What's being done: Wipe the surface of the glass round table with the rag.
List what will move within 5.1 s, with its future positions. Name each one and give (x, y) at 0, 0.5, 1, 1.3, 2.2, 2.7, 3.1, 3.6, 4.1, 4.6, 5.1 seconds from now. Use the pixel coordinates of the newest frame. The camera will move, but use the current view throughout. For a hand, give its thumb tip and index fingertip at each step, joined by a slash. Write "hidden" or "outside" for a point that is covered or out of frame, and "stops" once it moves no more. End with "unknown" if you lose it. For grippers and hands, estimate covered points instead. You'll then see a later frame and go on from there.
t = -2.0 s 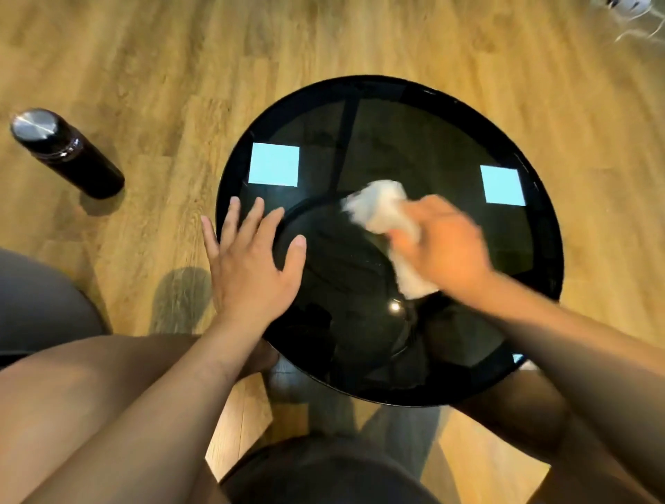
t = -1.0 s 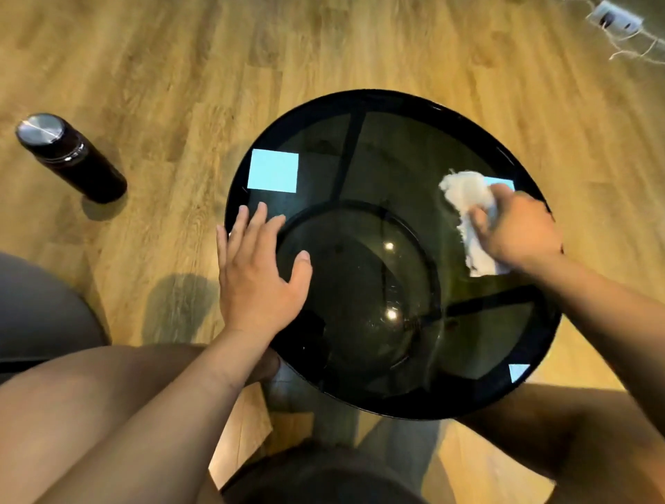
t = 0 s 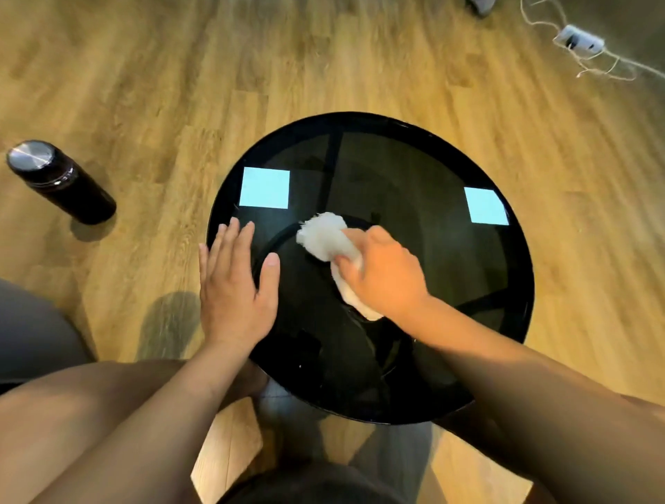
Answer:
white frayed rag: (339, 255) (421, 182) (298, 281) (524, 264) (434, 327) (404, 419) (299, 380) (487, 334) (274, 342) (521, 282) (395, 146)
left hand: (269, 252)/(250, 222) (276, 254)/(257, 226) (270, 251)/(244, 219) (274, 254)/(252, 222) (277, 257)/(255, 223) (279, 257)/(262, 224) (266, 251)/(248, 219) (263, 247)/(249, 216) (274, 257)/(262, 228) (278, 258)/(265, 232) (279, 258)/(264, 233)
right hand: (353, 253)/(357, 232) (415, 177)/(432, 173) (316, 303)/(310, 271) (519, 261)/(534, 253) (455, 329)/(459, 300) (398, 417)/(411, 420) (288, 386)/(308, 360) (474, 335)/(498, 340) (266, 379)/(294, 355) (516, 257)/(543, 259) (392, 116)/(403, 122)

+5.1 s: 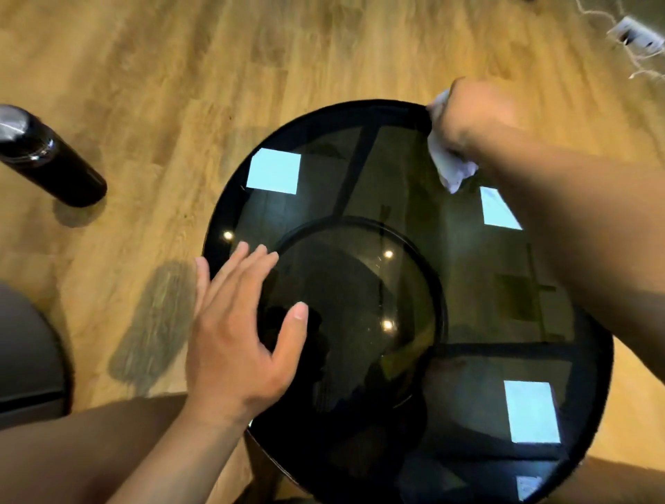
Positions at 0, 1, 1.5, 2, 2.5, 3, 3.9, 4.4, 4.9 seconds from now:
white frayed rag: (443, 148) (359, 488) (218, 192) (414, 143) (568, 319) (320, 372) (329, 227) outside outside
left hand: (295, 300)/(276, 257) (291, 327)/(258, 268) (268, 260)/(247, 209) (268, 267)/(232, 223) (278, 270)/(254, 231) (284, 284)/(270, 239) (279, 284)/(269, 247) (367, 391)/(370, 398) outside
right hand: (444, 110)/(456, 118) outside/(372, 489) (231, 197)/(242, 186) (433, 107)/(437, 111) (573, 317)/(588, 335) (314, 394)/(338, 371) (319, 242)/(339, 221) outside outside

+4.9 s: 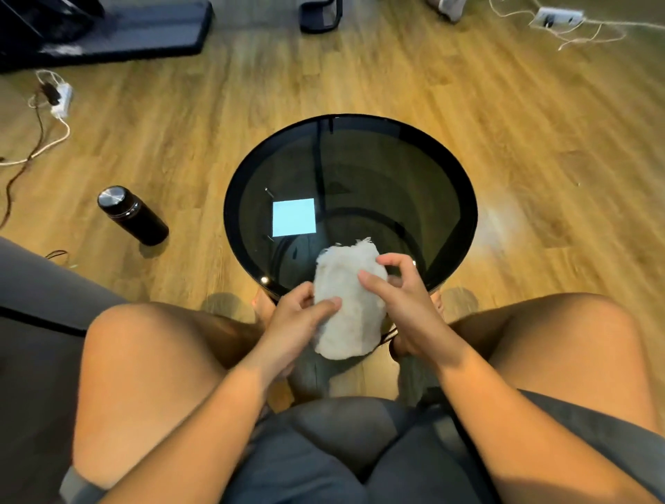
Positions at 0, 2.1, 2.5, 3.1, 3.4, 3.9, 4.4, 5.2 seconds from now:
white frayed rag: (349, 299) (330, 120) (337, 190) (347, 295) (322, 293) (341, 253) (317, 162) (330, 240)
right hand: (360, 275)/(375, 258) (334, 140)/(337, 125) (341, 224)/(338, 201) (352, 314)/(352, 312) (332, 270)/(332, 257) (321, 276)/(326, 244) (301, 173)/(301, 155) (333, 272)/(325, 264)

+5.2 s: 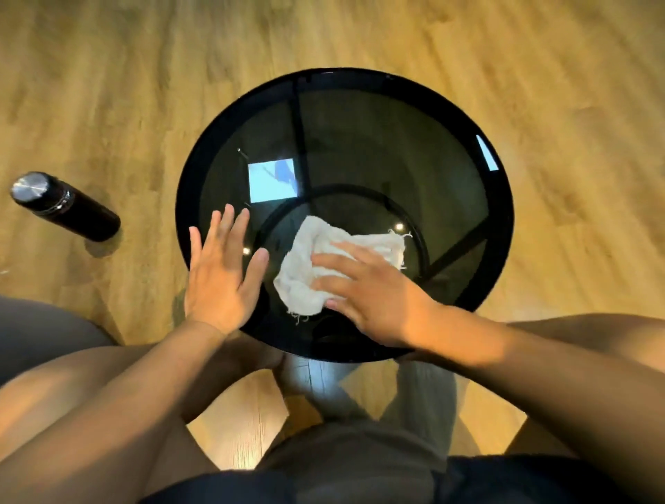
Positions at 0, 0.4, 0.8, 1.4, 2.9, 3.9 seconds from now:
white frayed rag: (327, 260) (369, 196) (310, 83) (366, 299) (504, 259) (502, 240)
left hand: (260, 246)/(243, 212) (266, 249)/(248, 213) (261, 245)/(243, 211) (260, 246)/(243, 211) (401, 315)/(392, 263) (433, 303)/(419, 262)
right hand: (334, 307)/(321, 291) (389, 213)/(366, 178) (302, 98)/(310, 87) (389, 330)/(377, 313) (498, 258)/(503, 235) (499, 241)/(513, 230)

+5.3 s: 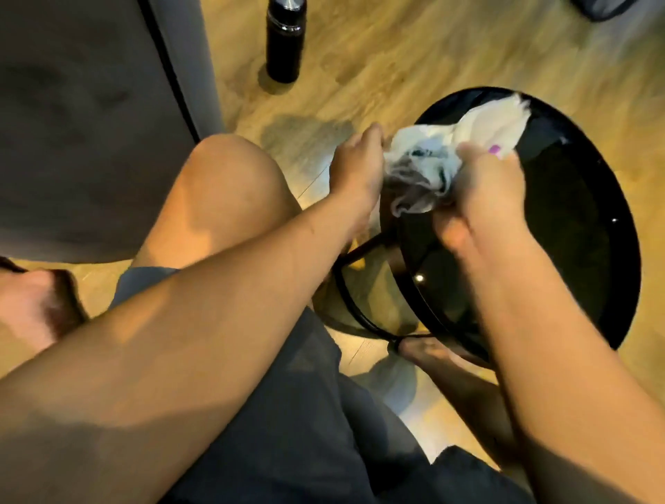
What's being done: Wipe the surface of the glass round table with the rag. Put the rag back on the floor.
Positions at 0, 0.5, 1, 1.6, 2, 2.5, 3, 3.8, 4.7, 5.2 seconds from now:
white frayed rag: (452, 154) (409, 186) (450, 136) (451, 124) (520, 115) (601, 188) (601, 309) (514, 339) outside outside
right hand: (454, 158)/(448, 150) (392, 226)/(379, 214) (420, 87)/(439, 112) (436, 79)/(449, 109) (523, 68)/(532, 95) (633, 160)/(612, 183) (648, 301)/(626, 325) (493, 339)/(480, 341) outside outside

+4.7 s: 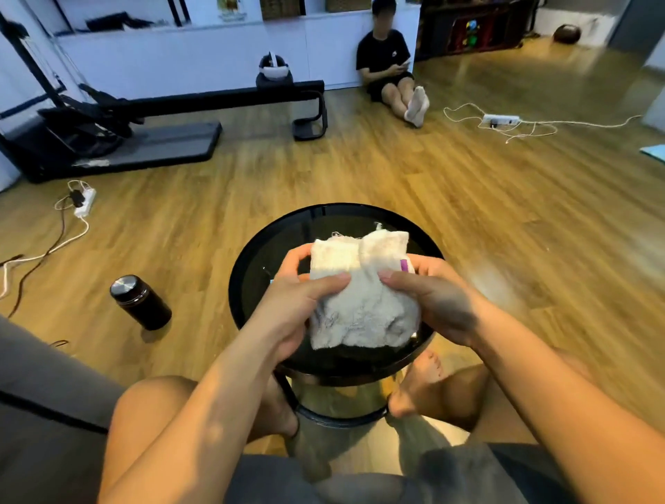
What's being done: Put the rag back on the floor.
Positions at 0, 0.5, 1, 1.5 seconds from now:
white frayed rag: (363, 292) (453, 262) (530, 343) (512, 349)
left hand: (346, 279)/(322, 243) (433, 262)/(428, 248) (512, 333)/(499, 325) (493, 335)/(492, 342)
right hand: (380, 272)/(373, 268) (466, 283)/(453, 255) (545, 347)/(552, 341) (523, 366)/(537, 360)

